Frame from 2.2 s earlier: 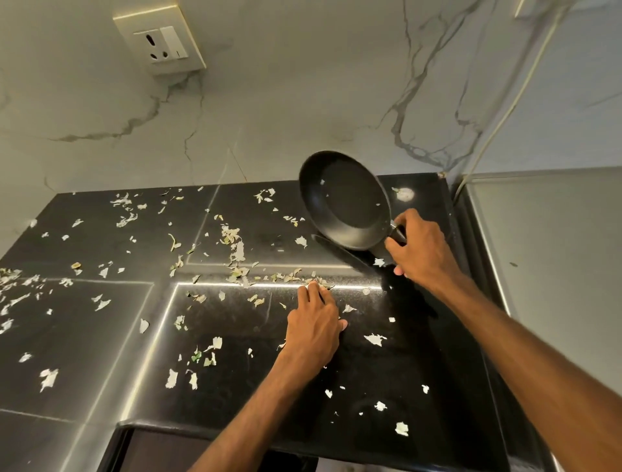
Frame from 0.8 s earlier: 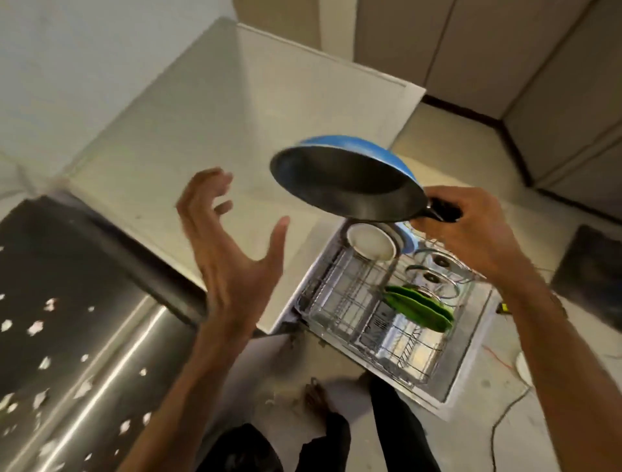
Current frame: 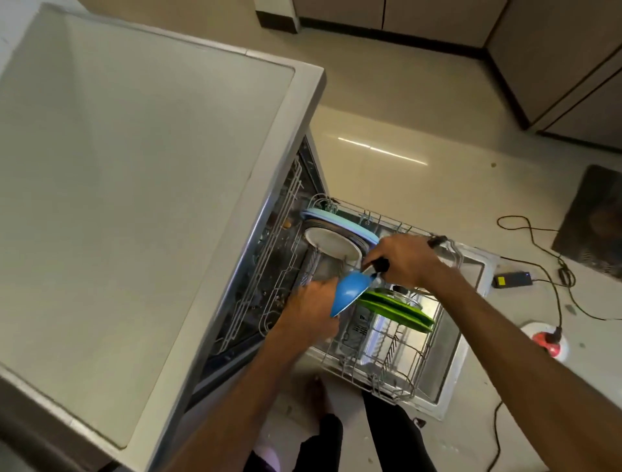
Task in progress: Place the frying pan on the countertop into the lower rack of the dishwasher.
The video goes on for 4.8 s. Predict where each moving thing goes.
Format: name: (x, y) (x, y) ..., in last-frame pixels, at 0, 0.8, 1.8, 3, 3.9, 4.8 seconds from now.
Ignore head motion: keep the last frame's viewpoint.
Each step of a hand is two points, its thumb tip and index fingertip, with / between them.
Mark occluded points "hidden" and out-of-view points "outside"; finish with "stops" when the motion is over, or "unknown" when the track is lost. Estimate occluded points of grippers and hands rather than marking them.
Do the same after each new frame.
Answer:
blue frying pan with black handle: (348, 292) (307, 306) (289, 289) (285, 286) (295, 281) (290, 281)
small white plate: (332, 244) (332, 244) (332, 244) (332, 244) (332, 244) (350, 250)
left hand: (336, 314)/(335, 287) (322, 349)/(304, 315) (295, 306)/(279, 285) (292, 300)/(280, 288) (305, 301)/(291, 286) (297, 290)/(285, 277)
right hand: (384, 270)/(360, 263) (322, 311)/(318, 311) (296, 278)/(293, 282) (292, 272)/(295, 275) (301, 277)/(300, 279) (349, 255)/(352, 237)

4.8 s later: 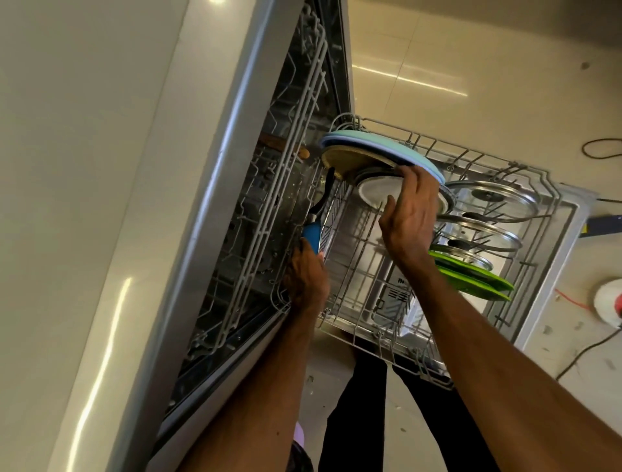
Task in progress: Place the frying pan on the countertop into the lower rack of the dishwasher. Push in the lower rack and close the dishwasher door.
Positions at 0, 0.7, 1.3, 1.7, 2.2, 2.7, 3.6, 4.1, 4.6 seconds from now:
blue frying pan with black handle: (311, 240) (312, 240) (312, 240) (314, 243) (322, 245) (320, 259) (326, 260) stops
small white plate: (394, 193) (397, 196) (375, 190) (366, 188) stops
dark speckled plate: (391, 173) (399, 173) (375, 171) (367, 165) (368, 164) (368, 164) (368, 164) (368, 164) hidden
left hand: (320, 252)/(303, 235) (321, 252)/(305, 239) (321, 252)/(305, 239) (327, 253)/(299, 231) (344, 253)/(319, 232) (355, 263)/(337, 232) (393, 305)/(390, 282) (480, 304)/(487, 297) (516, 307)/(545, 323)
right hand: (399, 198)/(405, 170) (424, 204)/(440, 181) (408, 198)/(410, 190) (386, 212)/(409, 172) (379, 243)/(385, 209) (369, 263)/(370, 239) (439, 329)/(432, 315) (550, 321)/(535, 312) (550, 257)/(554, 264)

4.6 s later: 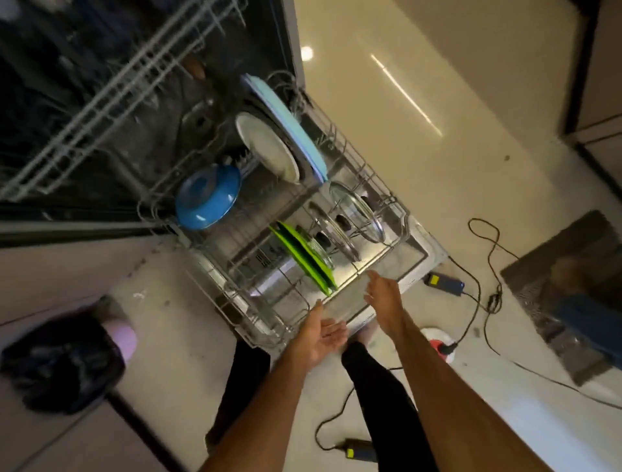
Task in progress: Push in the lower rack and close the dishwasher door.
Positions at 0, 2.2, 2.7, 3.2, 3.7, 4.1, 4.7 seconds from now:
lower wire dishwasher rack: (277, 214) (176, 126) (169, 187) stops
silver dishwasher door: (306, 234) (306, 234) (306, 234) (305, 247) (309, 253) (322, 259) (279, 238)
left hand: (326, 301)/(339, 322) (209, 162)/(212, 156) (314, 309)/(318, 305) (323, 329)/(340, 335) (317, 343)/(334, 347) (276, 380)/(312, 365) (123, 376)/(175, 357)
right hand: (368, 274)/(365, 280) (238, 165)/(230, 163) (354, 311)/(343, 305) (384, 301)/(365, 304) (394, 308)/(373, 310) (405, 328)/(376, 333) (323, 307)/(309, 296)

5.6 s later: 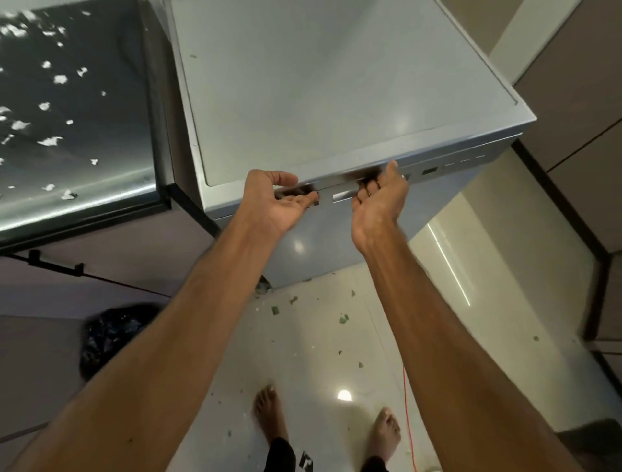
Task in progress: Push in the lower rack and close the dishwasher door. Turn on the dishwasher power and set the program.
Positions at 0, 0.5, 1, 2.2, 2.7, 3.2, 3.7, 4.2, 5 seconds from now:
left hand: (295, 191)/(297, 181) (249, 193)/(258, 195) (33, 3)/outside outside outside outside (194, 76)/(185, 41) (247, 244)/(228, 176) (266, 221)/(227, 191)
right hand: (384, 165)/(366, 164) (320, 150)/(316, 142) outside outside outside outside (235, 87)/(236, 66) (321, 225)/(324, 155) (306, 209)/(331, 161)

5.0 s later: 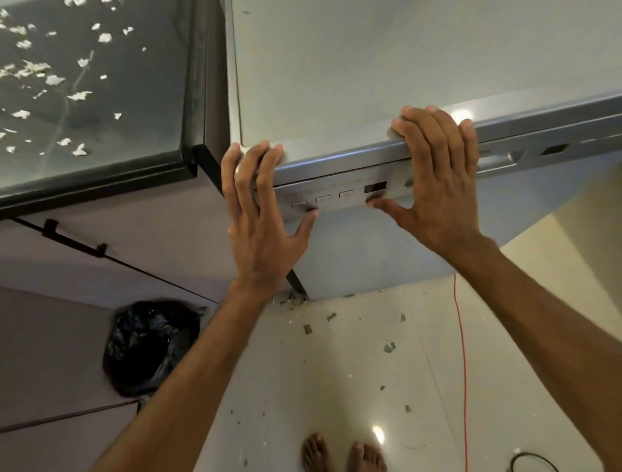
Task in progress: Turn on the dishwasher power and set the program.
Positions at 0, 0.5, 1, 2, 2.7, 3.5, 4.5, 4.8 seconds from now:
left hand: (313, 201)/(266, 154) (317, 201)/(269, 154) (320, 212)/(275, 157) (301, 211)/(279, 174) (314, 221)/(276, 170) stops
right hand: (367, 191)/(411, 120) (352, 192)/(409, 124) (351, 207)/(409, 122) (370, 198)/(406, 134) (370, 199)/(403, 141) (371, 200)/(401, 140) (371, 206)/(405, 136) (371, 205)/(407, 135)

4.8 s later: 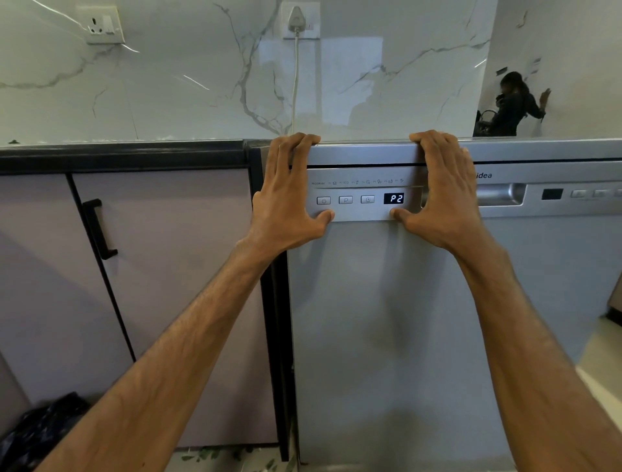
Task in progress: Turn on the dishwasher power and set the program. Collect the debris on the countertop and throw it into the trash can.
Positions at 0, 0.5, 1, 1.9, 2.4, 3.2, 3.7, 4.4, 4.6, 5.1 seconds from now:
left hand: (337, 209)/(313, 139) (340, 207)/(314, 140) (331, 196)/(312, 128) outside outside (10, 105)/outside (9, 124)/outside (88, 116)/(90, 111) (61, 117)/(62, 110) (39, 128)/(34, 135)
right hand: (390, 209)/(417, 140) (387, 208)/(420, 141) (409, 191)/(420, 130) outside (29, 33)/(49, 47) (136, 123)/(194, 121) (98, 116)/(173, 132) (132, 122)/(190, 134) (90, 115)/(147, 126) (104, 119)/(179, 140)

